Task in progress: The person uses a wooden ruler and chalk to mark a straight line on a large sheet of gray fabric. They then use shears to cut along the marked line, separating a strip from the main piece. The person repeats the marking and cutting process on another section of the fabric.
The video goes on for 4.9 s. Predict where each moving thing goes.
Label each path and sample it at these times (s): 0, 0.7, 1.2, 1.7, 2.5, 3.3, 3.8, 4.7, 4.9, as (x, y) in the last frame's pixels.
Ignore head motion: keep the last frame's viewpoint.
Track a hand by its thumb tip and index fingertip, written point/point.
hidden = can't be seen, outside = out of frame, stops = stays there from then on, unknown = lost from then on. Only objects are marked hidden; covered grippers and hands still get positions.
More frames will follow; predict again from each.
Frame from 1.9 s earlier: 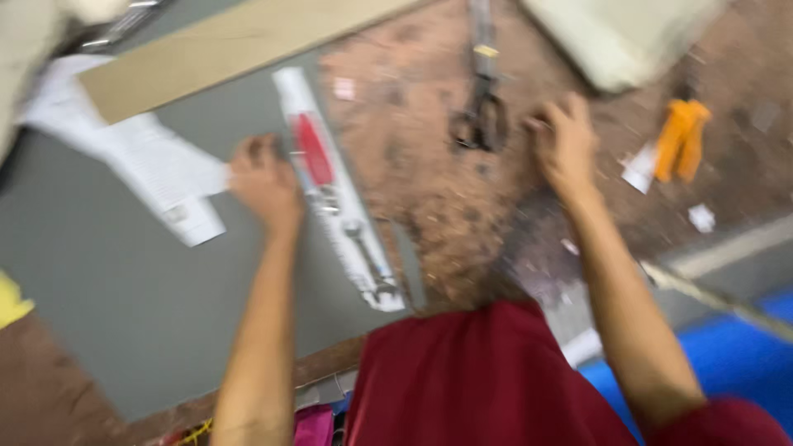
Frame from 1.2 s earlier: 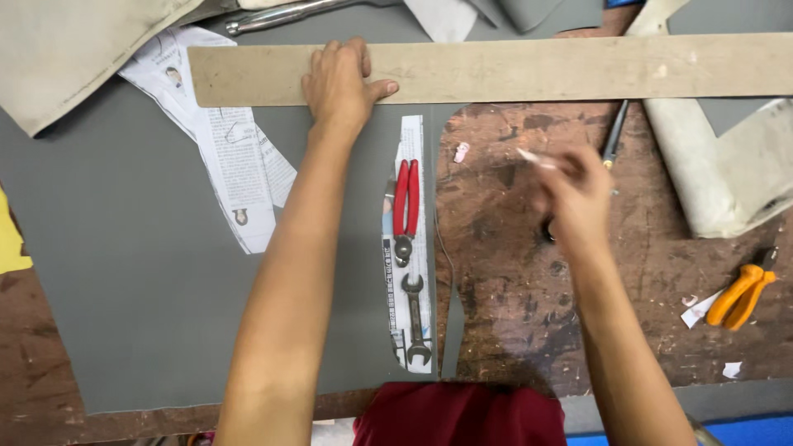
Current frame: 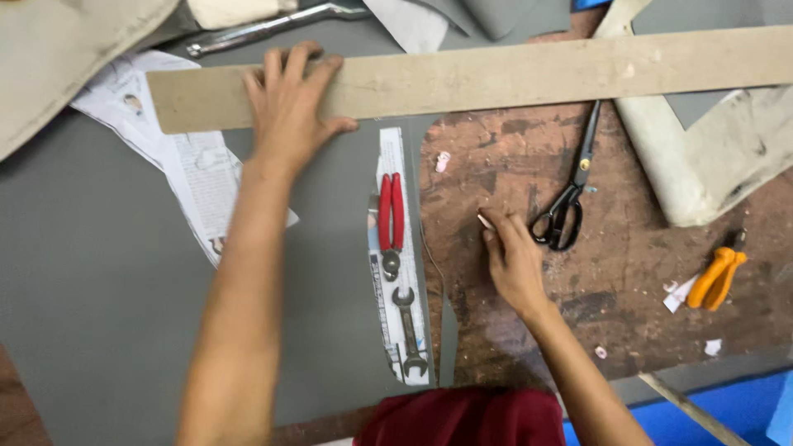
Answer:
white chalk stick: (484, 222) (466, 236) (466, 236) (466, 236) (466, 236) (466, 236) (466, 236) (466, 236) hidden
black-handled shears: (579, 177) (570, 184) (564, 174) (586, 189) (498, 363) (497, 365) (496, 365) (483, 380) (477, 382)
large gray fabric sheet: (161, 285) (161, 285) (161, 285) (161, 285) (336, 349) (337, 357) (343, 360) (326, 372) (319, 377)
left hand: (355, 131)/(338, 60) (322, 193)/(311, 177) (350, 382)/(342, 365) (406, 377)/(402, 369) (426, 355)/(425, 345) (427, 352)/(429, 345) (429, 353)/(430, 347) (432, 362)/(435, 359) (431, 366)/(436, 364)
right hand: (484, 231)/(484, 206) (562, 215)/(590, 191) (555, 186)/(580, 162) (602, 211)/(596, 210) (563, 353)/(541, 337) (561, 358)/(537, 340) (557, 357)/(534, 342) (544, 384)/(524, 361) (537, 389)/(518, 364)

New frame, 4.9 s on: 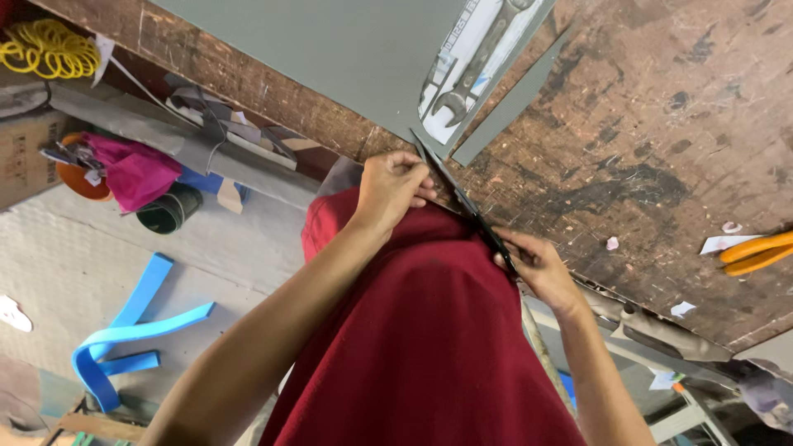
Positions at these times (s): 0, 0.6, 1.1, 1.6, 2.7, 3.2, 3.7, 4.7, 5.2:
black-handled shears: (466, 206) (444, 215) (416, 215) (400, 215) (373, 186) (374, 170) (377, 156) (391, 127) (397, 116)
large gray fabric sheet: (322, 50) (266, 4) outside outside outside outside outside outside outside
left hand: (424, 168)/(428, 170) (409, 176)/(411, 180) (389, 184)/(388, 188) (370, 182)/(365, 186) (336, 165)/(330, 168) (322, 155)/(315, 155) (298, 133)/(294, 130) (257, 76)/(256, 72) (230, 40)/(229, 36)
right hand: (497, 259)/(492, 232) (468, 271)/(465, 249) (421, 277)/(425, 254) (390, 275)/(398, 251) (344, 241)/(356, 221) (343, 224)/(356, 205) (347, 206)/(358, 185) (360, 177)/(373, 157) (366, 172)/(379, 153)

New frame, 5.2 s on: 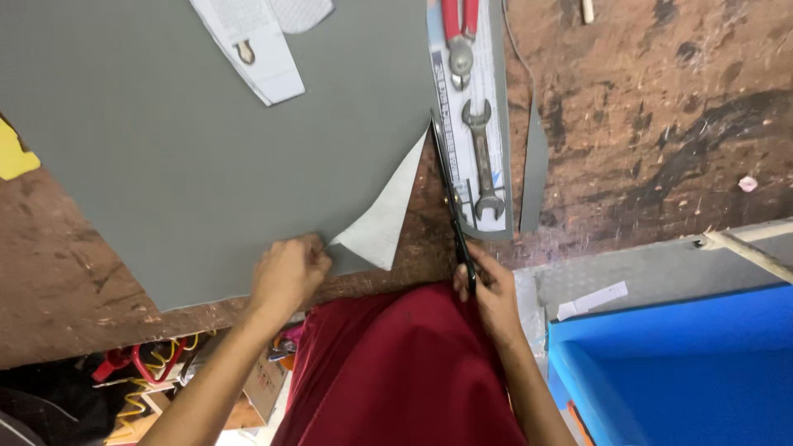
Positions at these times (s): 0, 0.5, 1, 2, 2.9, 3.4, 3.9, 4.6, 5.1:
black-handled shears: (452, 208) (452, 195) (449, 177) (440, 157) (428, 137) (420, 121) (421, 104) (427, 81) (427, 63)
large gray fabric sheet: (235, 149) (229, 140) (221, 138) (207, 123) (195, 112) (188, 91) (188, 89) (187, 74) (187, 67)
left hand: (323, 257)/(321, 253) (289, 244)/(283, 241) (271, 237)/(267, 236) (233, 227)/(229, 224) (203, 216)/(197, 211) (187, 202)/(182, 197) (172, 195)/(163, 191) (153, 196)/(143, 190) (146, 197)/(139, 191)
right hand: (460, 268)/(459, 242) (457, 254)/(455, 229) (453, 238)/(449, 217) (440, 221)/(437, 201) (418, 200)/(417, 181) (409, 188)/(409, 169) (406, 171)/(407, 153) (413, 149)/(415, 131) (414, 132)/(421, 114)

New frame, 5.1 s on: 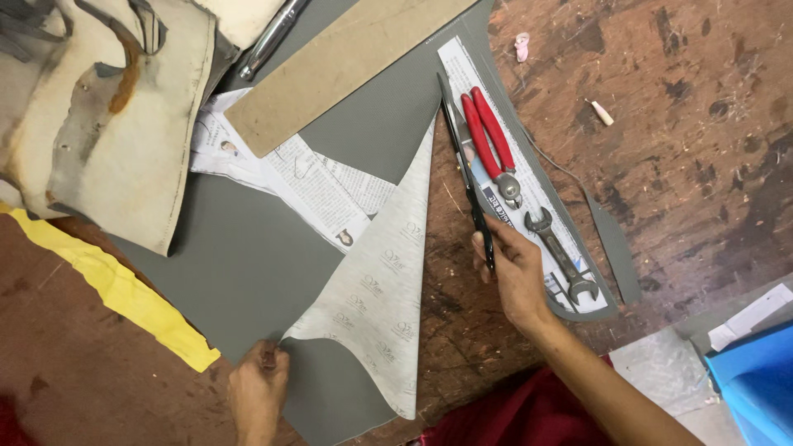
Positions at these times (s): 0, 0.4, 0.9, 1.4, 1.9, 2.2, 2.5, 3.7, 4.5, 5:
black-handled shears: (468, 180) (467, 168) (462, 158) (457, 152) (479, 225) (563, 171) (549, 120) outside outside outside
large gray fabric sheet: (291, 248) (285, 244) (281, 237) (275, 236) (264, 246) (284, 247) stops
left hand: (279, 353)/(272, 347) (276, 355)/(267, 349) (256, 352)/(249, 347) (228, 345)/(219, 339) (179, 294)/(158, 287) (433, 153)/(432, 113) (438, 102)/(426, 59) (462, 118)/(454, 86) (461, 113)/(450, 81) (463, 114)/(449, 81)
right hand: (477, 239)/(477, 218) (478, 226)/(477, 206) (471, 214)/(474, 193) (468, 208)/(469, 187) (521, 282)/(507, 259) (600, 224)/(579, 210) (596, 152)/(573, 157) outside outside outside

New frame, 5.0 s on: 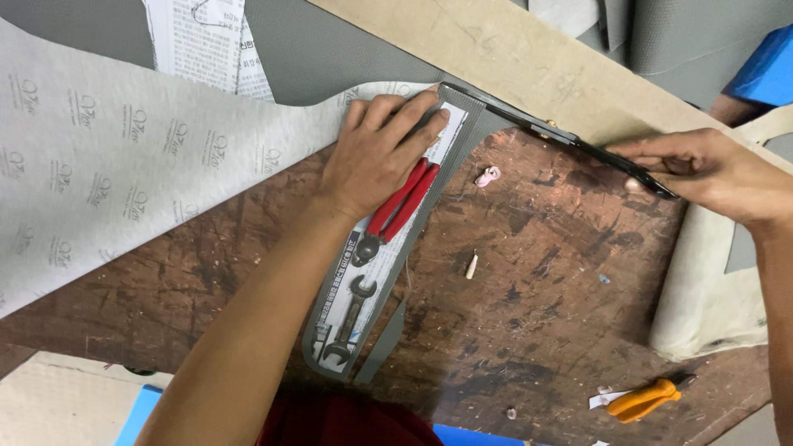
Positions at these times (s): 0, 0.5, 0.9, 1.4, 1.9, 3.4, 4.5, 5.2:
white chalk stick: (471, 266) (471, 266) (471, 266) (471, 266) (471, 266) (471, 266) (471, 266) (442, 330)
black-handled shears: (570, 141) (592, 227) (529, 361) (529, 333) (548, 276) (578, 130) (579, 295) (579, 295)
red-handled pliers: (393, 211) (393, 211) (393, 211) (393, 211) (393, 211) (393, 211) (393, 211) (427, 158)
thin gray fabric scrap: (384, 339) (384, 339) (384, 339) (387, 340) (390, 340) (367, 337) hidden hidden
left hand: (422, 146)/(442, 115) (422, 127)/(438, 102) (454, 185)/(492, 153) (457, 264)/(498, 241) (395, 262)/(424, 231) (356, 301)/(370, 282) (254, 325)/(261, 305) (435, 159)/(419, 106)
right hand: (634, 186)/(613, 155) (600, 283)/(598, 256) (516, 403)/(498, 371) (498, 346)/(510, 331) (537, 297)/(532, 282) (598, 161)/(588, 136) (490, 241)/(515, 228) (437, 285)/(447, 262)

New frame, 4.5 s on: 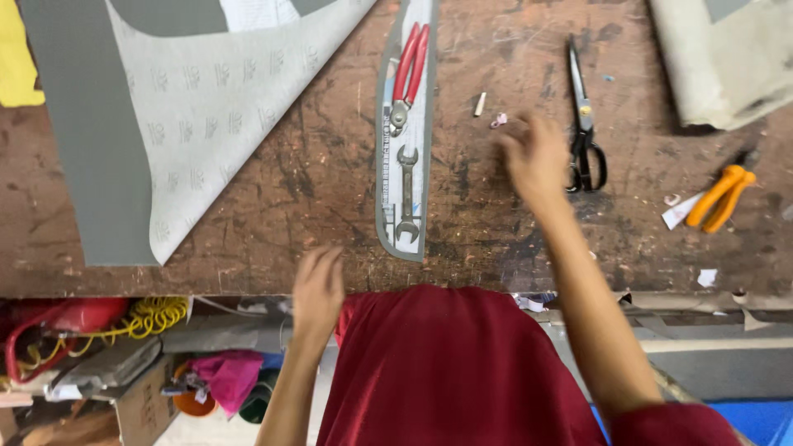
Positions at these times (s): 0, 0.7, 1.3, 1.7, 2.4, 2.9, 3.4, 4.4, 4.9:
white chalk stick: (480, 104) (481, 183) hidden hidden hidden (505, 229) (483, 211) (432, 169) hidden
shaped gray fabric strip: (405, 118) (405, 118) (405, 118) (415, 122) (541, 161) (425, 81) (424, 101) stops
narrow newspaper pattern strip: (404, 118) (404, 118) (404, 118) (415, 122) (519, 158) (421, 79) (424, 98) (441, 100) (419, 73)
red-handled pliers: (406, 78) (419, 53) (353, 92) (309, 119) stops
steel open-end wrench: (406, 193) (406, 193) (416, 186) (474, 194) (529, 223) stops
left hand: (335, 266)/(336, 251) (434, 83)/(407, 45) (347, 116)/(341, 81) (426, 137)/(439, 139) (470, 149)/(477, 112) (406, 127)/(372, 83) (406, 179)/(373, 125) (440, 104)/(419, 87) (401, 100)/(391, 87)
right hand: (507, 138)/(523, 116) (477, 195)/(478, 171) (410, 198)/(429, 191) (475, 221)/(500, 205) (520, 245)/(516, 228) (496, 221)/(484, 212) (472, 208)/(460, 198) (438, 169)/(445, 155) (440, 174)/(446, 158)

